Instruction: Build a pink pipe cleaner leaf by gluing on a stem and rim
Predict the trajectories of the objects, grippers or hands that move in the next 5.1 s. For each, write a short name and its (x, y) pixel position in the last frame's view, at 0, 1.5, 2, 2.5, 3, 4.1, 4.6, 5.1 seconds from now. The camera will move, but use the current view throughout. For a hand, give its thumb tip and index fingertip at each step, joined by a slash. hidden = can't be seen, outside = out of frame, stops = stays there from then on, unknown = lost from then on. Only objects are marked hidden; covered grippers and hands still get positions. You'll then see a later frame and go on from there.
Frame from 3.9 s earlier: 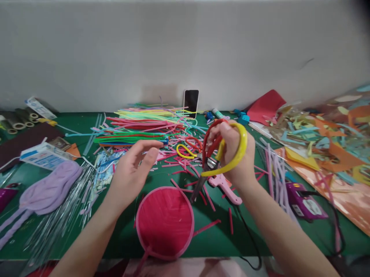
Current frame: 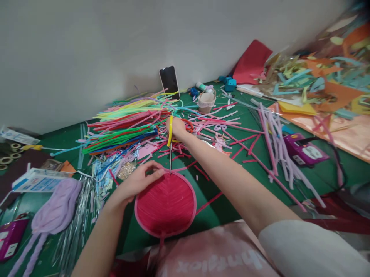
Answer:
round pink pipe cleaner leaf with stem: (165, 204) (158, 211) (158, 211) (158, 211) (156, 212) (159, 217) (159, 203) (160, 198)
red and yellow scissors with dark blades: (171, 142) (165, 149) (164, 151) (165, 150) (172, 151) (160, 153) stops
red and yellow scissors with shiny blades: (194, 132) (194, 132) (194, 132) (194, 132) (194, 132) (194, 132) (183, 122) (182, 126)
left hand: (166, 168)/(164, 169) (173, 107)/(173, 120) (173, 112)/(173, 125) (171, 108)/(175, 124) (161, 183)/(161, 176) (164, 186)/(163, 192) (163, 177)/(161, 176) (163, 171)/(161, 172)
right hand: (163, 123)/(167, 122) (161, 121)/(160, 126) (163, 123)/(162, 128) (163, 124)/(162, 129) (160, 115)/(162, 130) unknown

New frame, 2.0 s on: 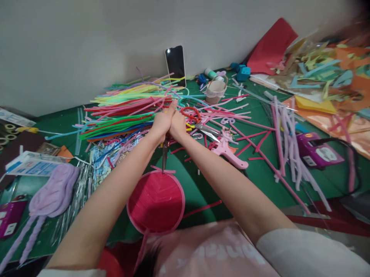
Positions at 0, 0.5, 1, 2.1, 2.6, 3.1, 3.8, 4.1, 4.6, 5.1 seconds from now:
round pink pipe cleaner leaf with stem: (156, 203) (156, 203) (154, 204) (157, 209) (157, 195) (159, 191) (159, 193) (159, 195) (159, 195) (159, 191)
red and yellow scissors with dark blades: (165, 142) (166, 141) (173, 142) (162, 144) stops
red and yellow scissors with shiny blades: (197, 125) (197, 125) (197, 125) (197, 125) (188, 112) (186, 116) (182, 123) (182, 120) (181, 122) (171, 130)
left hand: (178, 99)/(177, 114) (176, 94)/(179, 113) (160, 175)/(160, 168) (164, 178)/(162, 184) (163, 169)/(161, 167) (163, 163)/(161, 163) (165, 167)/(163, 168) (165, 170)/(163, 171) (166, 171)/(164, 172) (166, 165)/(164, 165)
right hand: (166, 112)/(164, 117) (165, 113)/(165, 118) (163, 101)/(165, 119) unknown

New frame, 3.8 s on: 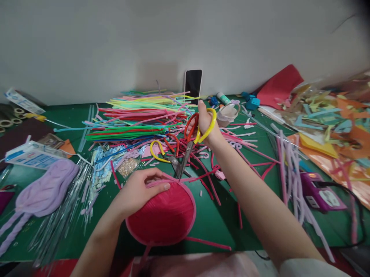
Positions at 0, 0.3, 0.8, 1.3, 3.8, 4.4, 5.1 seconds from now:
round pink pipe cleaner leaf with stem: (161, 211) (162, 213) (162, 214) (161, 209) (161, 209) (153, 213) (155, 213)
red and yellow scissors with shiny blades: (193, 140) (194, 137) (192, 139) (180, 144) (191, 127) (197, 148) (197, 148)
right hand: (201, 96)/(193, 120) (201, 97)/(191, 117) (195, 96)/(190, 119) (176, 118)/(172, 130) (181, 122)/(187, 119) (173, 175)/(174, 180) (183, 168)/(179, 168)

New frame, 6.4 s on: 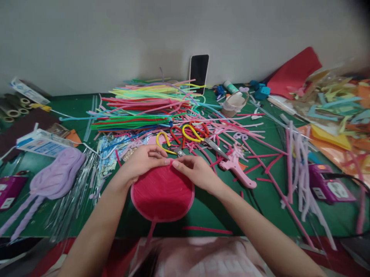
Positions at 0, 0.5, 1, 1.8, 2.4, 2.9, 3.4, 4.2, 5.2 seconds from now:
round pink pipe cleaner leaf with stem: (162, 190) (166, 148) (163, 142) (162, 129) (162, 118) (159, 116) (156, 116) (149, 122) (115, 141)
left hand: (175, 166)/(169, 160) (151, 158)/(150, 157) (153, 152)/(155, 150) (164, 159)/(162, 150) (163, 148)/(166, 151) (166, 151)/(168, 150) (167, 153)/(167, 152) (156, 152)/(159, 157) (122, 161)/(128, 168)
right hand: (171, 165)/(171, 169) (185, 127)/(182, 122) (184, 139)/(182, 142) (176, 137)/(179, 128) (176, 131)/(182, 119) (167, 143)/(178, 126) (168, 123)/(163, 114) (194, 112)/(189, 116) (151, 97)/(151, 95)

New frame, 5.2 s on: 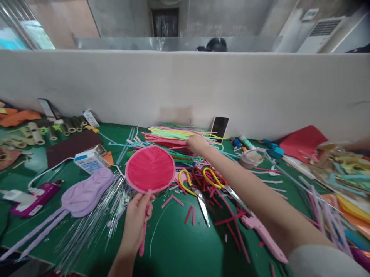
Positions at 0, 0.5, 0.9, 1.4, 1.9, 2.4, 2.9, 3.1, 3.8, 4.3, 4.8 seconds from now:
round pink pipe cleaner leaf with stem: (150, 169) (188, 171) (193, 176) (194, 177) (198, 177) (195, 177) (201, 180) (201, 180) (197, 176) (195, 173) (195, 174)
long light pink pipe cleaner: hidden (182, 135) (171, 133) (174, 138) (187, 141) (195, 152) (199, 153) (197, 153) (196, 151) (196, 147) (196, 147)
left hand: (152, 190)/(153, 198) (184, 197)/(183, 201) (188, 193)/(189, 204) (186, 189)/(188, 205) (188, 193)/(189, 209) (186, 191)/(189, 207) (192, 196)/(192, 214) (190, 195)/(191, 212) (187, 192)/(186, 209) (185, 191)/(187, 207) (182, 194)/(184, 211)
right hand: (184, 138)/(183, 136) (173, 151)/(180, 153) (166, 156)/(174, 155) (163, 164)/(171, 164) (186, 140)/(189, 139) (202, 159)/(198, 158) (206, 157)/(201, 157) (202, 160)/(199, 158) (207, 160)/(203, 160) (210, 151)/(205, 150) (203, 148)/(206, 150)

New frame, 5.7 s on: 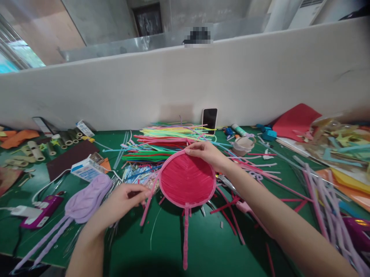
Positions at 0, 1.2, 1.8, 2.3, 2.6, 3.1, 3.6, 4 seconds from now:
round pink pipe cleaner leaf with stem: (187, 178) (185, 187) (174, 183) (176, 182) (169, 175) (172, 174) (172, 172) (169, 168)
long light pink pipe cleaner: (176, 154) (174, 163) (179, 161) (177, 186) (193, 188) (192, 191) (195, 189) (194, 182)
left hand: (153, 193)/(149, 201) (166, 198)/(150, 180) (170, 198)/(167, 192) (178, 204)/(172, 191) (173, 201)/(164, 184) (175, 197)/(163, 181) (176, 194)/(164, 179) (173, 190)/(161, 173)
right hand: (184, 151)/(185, 153) (181, 161)/(181, 162) (201, 164)/(194, 161) (177, 184)/(174, 188) (203, 184)/(195, 187) (198, 191)/(193, 193) (202, 191)/(187, 196) (211, 187)/(188, 192)

